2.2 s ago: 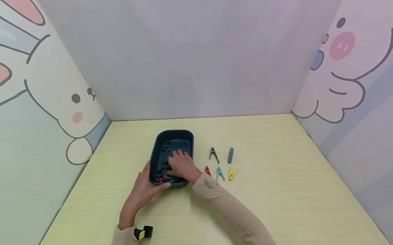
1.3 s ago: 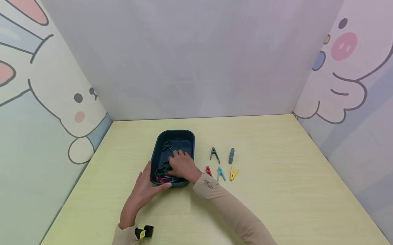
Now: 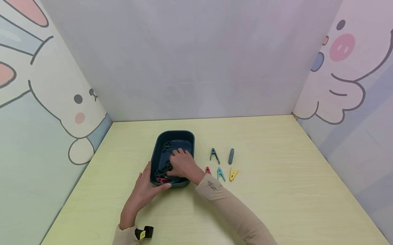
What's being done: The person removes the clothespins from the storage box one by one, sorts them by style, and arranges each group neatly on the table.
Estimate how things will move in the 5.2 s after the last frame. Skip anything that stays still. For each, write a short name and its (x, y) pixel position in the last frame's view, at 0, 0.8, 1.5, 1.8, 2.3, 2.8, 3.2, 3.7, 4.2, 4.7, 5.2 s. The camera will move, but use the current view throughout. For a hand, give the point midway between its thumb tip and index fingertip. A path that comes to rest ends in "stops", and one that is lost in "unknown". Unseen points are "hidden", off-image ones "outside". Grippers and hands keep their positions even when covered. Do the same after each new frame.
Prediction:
dark green ring clip: (168, 166) (172, 162) (185, 164) (195, 171) (203, 184) (208, 194) stops
right hand: (168, 168) (171, 166) (188, 168) (197, 174) (206, 189) (210, 198) (212, 199) (212, 197) (209, 182) (194, 173) (175, 170)

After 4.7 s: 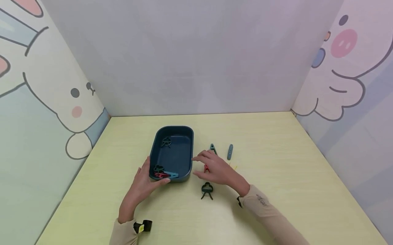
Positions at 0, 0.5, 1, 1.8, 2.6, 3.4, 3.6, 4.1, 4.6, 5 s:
right hand: (193, 169) (174, 166) (162, 166) (158, 170) (157, 172) (157, 173) (157, 173) (157, 172) (158, 170) (160, 168)

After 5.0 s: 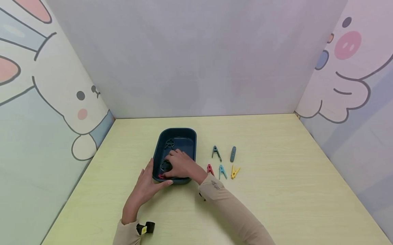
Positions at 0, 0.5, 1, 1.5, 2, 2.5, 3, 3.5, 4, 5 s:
dark green ring clip: (166, 167) (171, 163) (182, 162) (200, 165) (216, 173) (224, 184) (226, 191) (226, 191) (227, 192) hidden
right hand: (163, 170) (168, 168) (180, 166) (198, 169) (214, 177) (223, 188) (226, 195) (226, 196) (218, 180) (180, 165)

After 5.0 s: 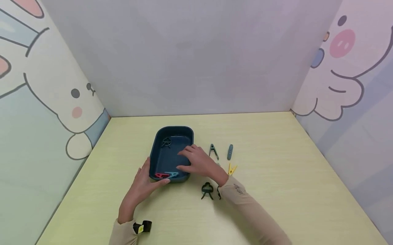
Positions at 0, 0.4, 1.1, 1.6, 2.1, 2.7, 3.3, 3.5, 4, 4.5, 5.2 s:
right hand: (177, 163) (170, 153) (167, 144) (167, 142) (166, 143) (166, 144) (165, 146) (165, 147) stops

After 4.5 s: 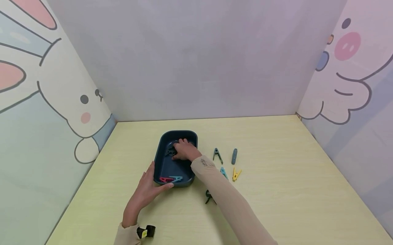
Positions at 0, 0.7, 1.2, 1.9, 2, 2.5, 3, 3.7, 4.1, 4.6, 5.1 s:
dark green ring clip: (171, 150) (170, 149) (171, 148) (186, 150) (190, 151) (210, 157) (228, 168) (241, 182) (243, 188) stops
right hand: (171, 153) (169, 153) (171, 151) (188, 154) (191, 155) (212, 161) (231, 172) (244, 187) (247, 192) (247, 195) (236, 181)

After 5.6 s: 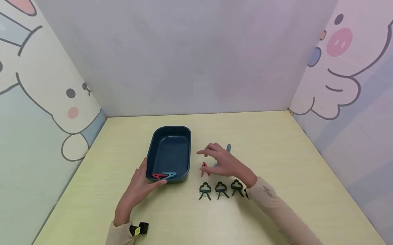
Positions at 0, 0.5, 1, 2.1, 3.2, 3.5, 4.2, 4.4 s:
right hand: (199, 164) (175, 162) (161, 170) (157, 178) stops

